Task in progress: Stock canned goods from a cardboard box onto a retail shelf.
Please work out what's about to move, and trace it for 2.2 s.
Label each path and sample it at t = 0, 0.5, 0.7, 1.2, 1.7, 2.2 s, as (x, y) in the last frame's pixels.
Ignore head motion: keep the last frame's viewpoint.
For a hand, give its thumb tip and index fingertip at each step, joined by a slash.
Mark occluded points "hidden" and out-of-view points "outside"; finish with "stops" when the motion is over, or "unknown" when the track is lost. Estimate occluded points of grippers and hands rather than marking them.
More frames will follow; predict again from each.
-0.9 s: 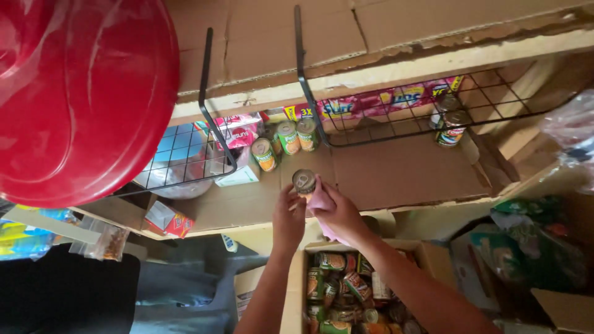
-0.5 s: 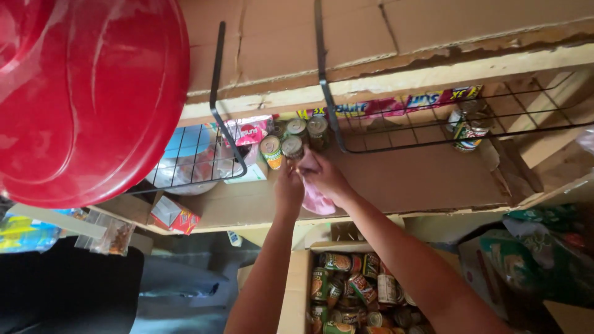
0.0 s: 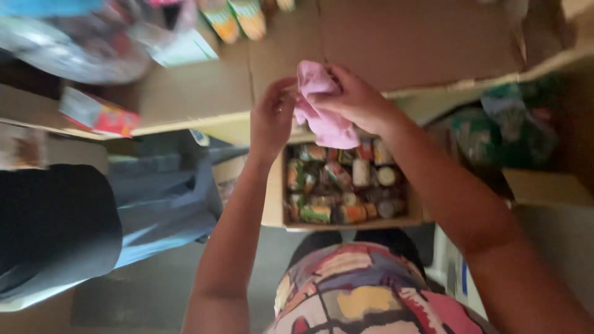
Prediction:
pink cloth: (322, 107) (358, 177) (348, 184) (367, 190) (376, 185) (412, 177)
red can with white lettering: (339, 175) (339, 175) (338, 178) (341, 180) (367, 220) (412, 223)
left hand: (294, 98)/(293, 81) (328, 184)/(316, 173) (328, 183)/(321, 175) (333, 175)/(329, 172) (355, 191)/(351, 165) (381, 155)/(376, 115)
right hand: (314, 103)/(313, 79) (350, 170)/(352, 155) (341, 177)/(347, 155) (363, 177)/(359, 169) (369, 164)/(356, 162) (392, 195)/(417, 152)

